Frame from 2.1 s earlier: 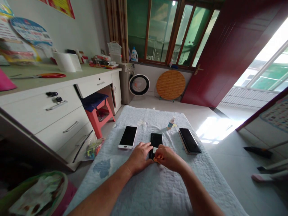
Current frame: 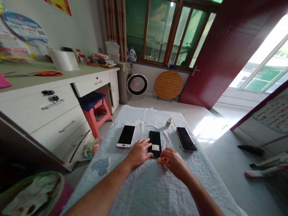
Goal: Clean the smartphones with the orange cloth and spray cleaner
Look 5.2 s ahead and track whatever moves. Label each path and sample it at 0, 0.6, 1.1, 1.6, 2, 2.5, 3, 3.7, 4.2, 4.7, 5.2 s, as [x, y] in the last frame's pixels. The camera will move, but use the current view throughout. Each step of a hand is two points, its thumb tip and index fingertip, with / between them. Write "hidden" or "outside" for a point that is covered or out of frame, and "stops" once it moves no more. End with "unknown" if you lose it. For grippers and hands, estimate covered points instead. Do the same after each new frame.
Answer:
orange cloth: [162, 160] [151, 158] [154, 158] [152, 155] [154, 143] hidden hidden hidden [152, 136] [155, 144] [157, 146]
left hand: [152, 154]/[153, 145] [149, 151]/[153, 146] [147, 152]/[153, 145] [152, 158]/[153, 145] [152, 158]/[151, 140] [153, 157]/[149, 134] [152, 157]/[148, 133] [150, 155]/[148, 133] [152, 157]/[149, 134] [154, 158]/[151, 139] [154, 159]/[152, 144]
right hand: [162, 159]/[161, 160] [153, 156]/[152, 159] [156, 157]/[156, 159] [154, 155]/[154, 156] [154, 142]/[154, 144] [149, 138]/[148, 141] [148, 150]/[147, 152] [148, 153]/[147, 156] [152, 136]/[151, 140] [156, 144]/[155, 148] [158, 145]/[156, 148]

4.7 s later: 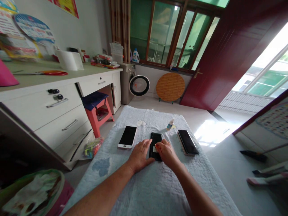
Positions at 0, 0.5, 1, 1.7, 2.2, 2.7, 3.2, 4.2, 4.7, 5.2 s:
black smartphone with sticker: [156, 146] [156, 147] [157, 146] [156, 146] [156, 146] [156, 146] [156, 146] [156, 142] [158, 141] [159, 141]
orange cloth: [157, 146] [159, 148] [163, 141] [167, 137] [166, 139] [172, 140] stops
left hand: [155, 160]/[153, 141] [155, 161]/[153, 146] [155, 161]/[154, 146] [154, 160]/[153, 146] [154, 160]/[154, 146] [155, 160]/[154, 146] [155, 160]/[153, 146] [151, 157]/[156, 146] [155, 158]/[159, 144] [154, 158]/[158, 146]
right hand: [157, 146]/[156, 150] [160, 147]/[158, 150] [162, 141]/[161, 144] [168, 138]/[166, 139] [166, 140]/[166, 138] [163, 144]/[162, 143] [164, 143]/[162, 145] [155, 142]/[156, 142] [157, 143]/[161, 138] [157, 142]/[161, 137]

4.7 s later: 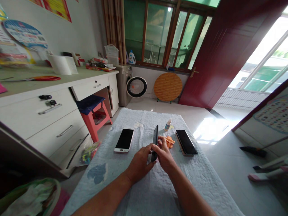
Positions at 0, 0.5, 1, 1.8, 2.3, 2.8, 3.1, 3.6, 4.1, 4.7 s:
black smartphone with sticker: [155, 143] [156, 143] [181, 132] [185, 139] [184, 140] [184, 140] [188, 141] stops
left hand: [152, 160]/[156, 146] [152, 161]/[156, 148] [151, 160]/[156, 149] [149, 158]/[155, 150] [149, 154]/[154, 149] [148, 153]/[154, 148] [142, 147]/[146, 140] [131, 143]/[125, 132] [131, 144]/[123, 132] [128, 143]/[122, 131]
right hand: [154, 145]/[158, 140] [154, 145]/[158, 138] [177, 138]/[181, 128] [182, 141]/[187, 133] [181, 141]/[186, 134] [181, 141]/[185, 135] [173, 139]/[175, 132] [165, 142]/[163, 138] stops

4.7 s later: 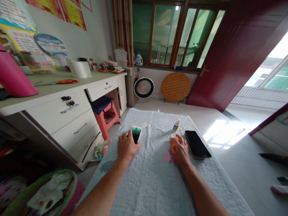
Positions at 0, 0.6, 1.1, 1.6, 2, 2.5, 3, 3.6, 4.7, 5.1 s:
orange cloth: [173, 143] [173, 142] [174, 141] [174, 141] [173, 143] [166, 147] [165, 152] [163, 147] [166, 144] [165, 145]
white smartphone: [134, 137] [157, 147] [155, 148] [159, 151] [162, 151] stops
left hand: [136, 142]/[131, 130] [156, 156]/[155, 142] [157, 156]/[155, 143] [163, 170]/[159, 147] [165, 165]/[161, 149] [163, 156]/[164, 145] [159, 153]/[163, 152] [161, 152]/[160, 147] [155, 149]/[156, 144] [161, 165]/[159, 146]
right hand: [173, 144]/[170, 139] [174, 144]/[173, 139] [174, 143]/[173, 142] [176, 140]/[174, 142] [175, 142]/[174, 141] [168, 143]/[169, 142] [162, 151]/[163, 142] [162, 148]/[161, 147] [167, 144]/[165, 145] [166, 149]/[162, 148]

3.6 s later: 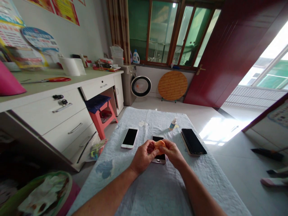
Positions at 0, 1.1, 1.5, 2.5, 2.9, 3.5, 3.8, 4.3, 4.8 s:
orange cloth: [160, 146] [163, 143] [162, 144] [155, 148] [160, 141] [154, 149] [161, 142] [162, 136] [160, 134]
left hand: [158, 150]/[157, 145] [152, 147]/[153, 143] [158, 163]/[156, 145] [157, 164]/[156, 146] [158, 164]/[156, 146] [158, 164]/[156, 146] [158, 164]/[155, 146] [159, 164]/[156, 145] [158, 160]/[157, 147]
right hand: [159, 147]/[158, 146] [164, 142]/[162, 143] [163, 148]/[159, 146] [157, 150]/[154, 154] [163, 142]/[159, 144] [156, 150]/[153, 153] [162, 143]/[160, 146] [163, 136]/[162, 140] [152, 135]/[152, 138]

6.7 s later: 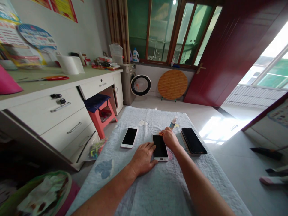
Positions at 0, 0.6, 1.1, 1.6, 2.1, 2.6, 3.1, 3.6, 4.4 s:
orange cloth: [161, 134] [160, 134] [160, 133] [156, 135] [154, 144] [158, 158] [166, 156] [159, 148] [160, 151]
left hand: [157, 162]/[157, 147] [157, 162]/[157, 147] [157, 162]/[157, 146] [160, 163]/[157, 145] [158, 162]/[155, 140] [159, 162]/[157, 146] stops
right hand: [163, 133]/[160, 136] [153, 133]/[152, 136] [162, 133]/[159, 135] [158, 135]/[156, 137] [156, 143]/[153, 147] [162, 157]/[155, 160] [168, 154]/[164, 157] [161, 147]/[158, 149] [161, 151]/[159, 151]

